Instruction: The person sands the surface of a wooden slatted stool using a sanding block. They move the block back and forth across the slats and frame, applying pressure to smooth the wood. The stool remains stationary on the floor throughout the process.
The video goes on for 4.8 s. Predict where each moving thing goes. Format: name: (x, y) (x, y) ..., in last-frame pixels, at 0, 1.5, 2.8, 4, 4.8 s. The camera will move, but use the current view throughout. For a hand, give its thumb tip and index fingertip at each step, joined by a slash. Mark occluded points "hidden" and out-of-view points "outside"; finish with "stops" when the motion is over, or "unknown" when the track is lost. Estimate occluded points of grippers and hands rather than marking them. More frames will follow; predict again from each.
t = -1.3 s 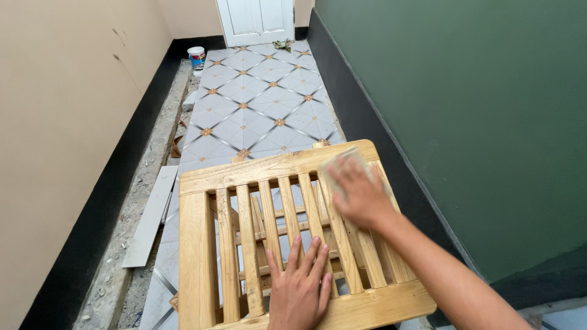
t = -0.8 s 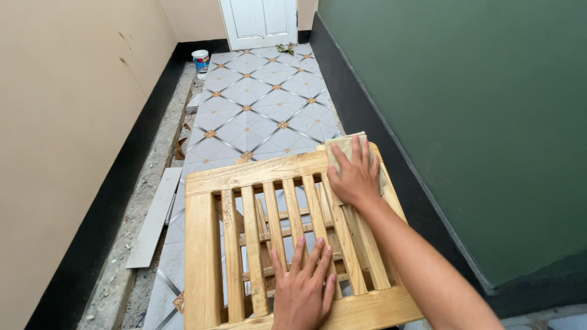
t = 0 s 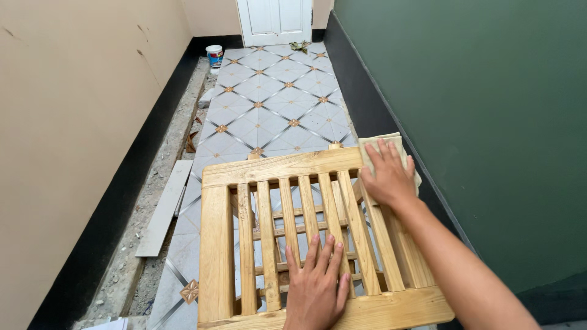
folded beige sanding pad: (386, 163) (319, 171) (333, 183) (345, 258) (383, 277)
left hand: (345, 274)/(337, 243) (343, 280)/(330, 246) (317, 278)/(300, 251) (280, 298)/(276, 264) (278, 300)/(273, 265)
right hand: (362, 169)/(365, 143) (297, 185)/(295, 159) (312, 196)/(311, 169) (324, 290)/(316, 253) (361, 302)/(358, 266)

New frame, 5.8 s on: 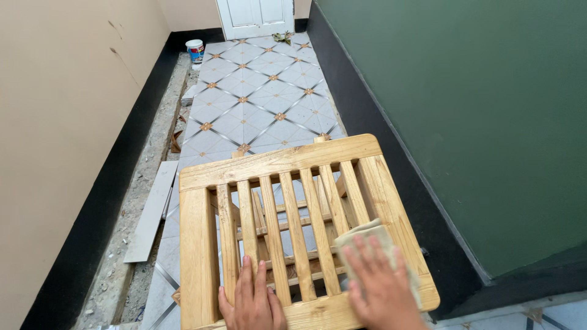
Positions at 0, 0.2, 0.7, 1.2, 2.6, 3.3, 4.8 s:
folded beige sanding pad: (375, 262) (356, 296) (360, 293) (368, 289) (379, 266) (386, 257) (348, 291)
left hand: (267, 291)/(258, 260) (269, 291)/(260, 259) (269, 292)/(262, 262) (268, 293)/(263, 264) (270, 295)/(266, 267) (277, 290)/(269, 266) (287, 294)/(267, 265)
right hand: (352, 286)/(347, 251) (340, 318)/(329, 294) (339, 313)/(328, 290) (349, 316)/(344, 281) (361, 289)/(356, 253) (364, 281)/(359, 244) (329, 319)/(321, 292)

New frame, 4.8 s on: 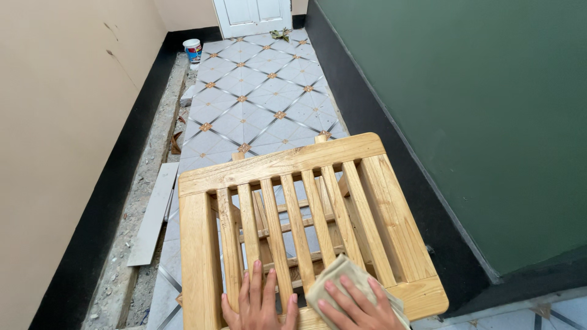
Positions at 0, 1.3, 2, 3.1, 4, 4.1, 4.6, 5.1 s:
folded beige sanding pad: (353, 294) (346, 287) (369, 280) (344, 283) (352, 240) (341, 225) (365, 261) (406, 240)
left hand: (291, 299)/(270, 270) (291, 298)/(275, 307) stops
right hand: (334, 323)/(325, 297) (325, 317)/(316, 291) (347, 312)/(340, 278) (323, 313)/(317, 282) (329, 260)/(325, 227) (316, 242)/(312, 211) (349, 291)/(339, 257) (387, 264)/(383, 228)

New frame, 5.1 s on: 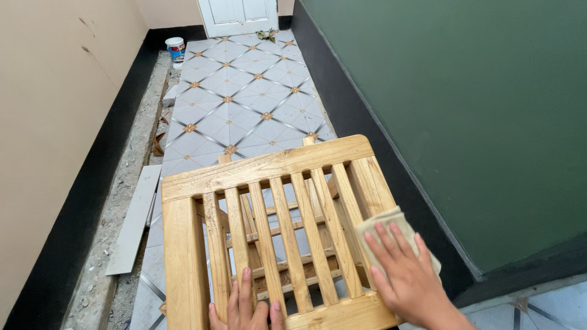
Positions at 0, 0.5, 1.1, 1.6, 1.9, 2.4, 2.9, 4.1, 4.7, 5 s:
folded beige sanding pad: (395, 245) (375, 169) (366, 158) (395, 229) (413, 268) (397, 226) (368, 153) (368, 279) (366, 258) (340, 279)
left hand: (275, 302)/(266, 312) (287, 308)/(266, 313) (286, 308)/(267, 311) (286, 308)/(268, 311) (284, 307)/(266, 312) (285, 308)/(266, 312) (285, 307)/(266, 313) (282, 306)/(265, 315) stops
right hand: (377, 269)/(373, 233) (352, 175)/(354, 151) (358, 155)/(366, 132) (388, 229)/(388, 198) (406, 289)/(402, 257) (376, 241)/(370, 213) (347, 151)/(348, 131) (348, 317)/(339, 289) (357, 288)/(344, 256) (325, 310)/(312, 282)

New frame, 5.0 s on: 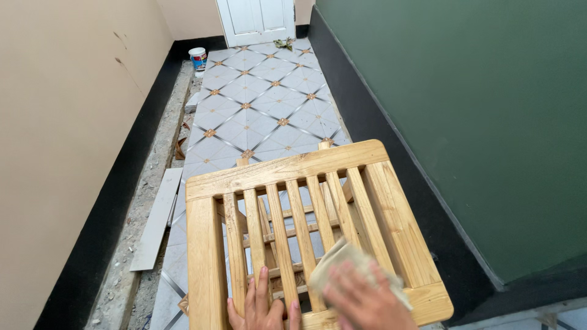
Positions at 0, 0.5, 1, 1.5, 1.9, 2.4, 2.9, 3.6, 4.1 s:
folded beige sanding pad: (354, 278) (344, 279) (336, 282) (335, 279) (328, 282) (319, 286) (300, 293) (317, 284) (280, 267)
left hand: (293, 302)/(281, 312) (286, 300)/(280, 307) (286, 300)/(281, 306) (284, 301)/(278, 306) (279, 298)/(276, 304) (286, 301)/(275, 283) (316, 309)/(310, 291) (350, 315)/(335, 267) (309, 293)/(289, 248)
right hand: (339, 308)/(326, 280) (329, 310)/(318, 280) (322, 314)/(314, 282) (323, 311)/(313, 281) (312, 314)/(303, 281) (301, 318)/(297, 286) (355, 270)/(349, 247) (364, 268)/(357, 242) (364, 267)/(355, 244)

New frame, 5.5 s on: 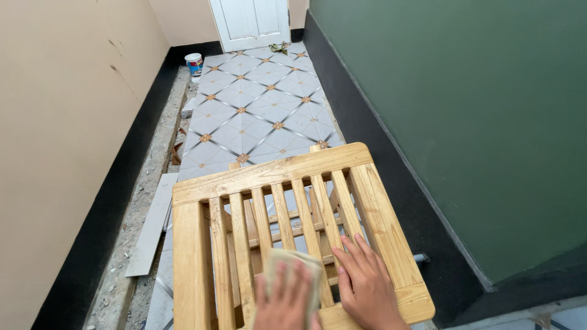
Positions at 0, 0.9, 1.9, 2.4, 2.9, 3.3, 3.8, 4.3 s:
folded beige sanding pad: (293, 285) (285, 284) (284, 290) (255, 304) (242, 307) (216, 261) (272, 298) (198, 270)
left hand: (310, 303)/(296, 264) (311, 298)/(295, 266) (311, 310)/(294, 271) (284, 322)/(262, 288) (276, 317)/(250, 284) (241, 266)/(219, 233) (303, 317)/(282, 281) (227, 270)/(202, 243)

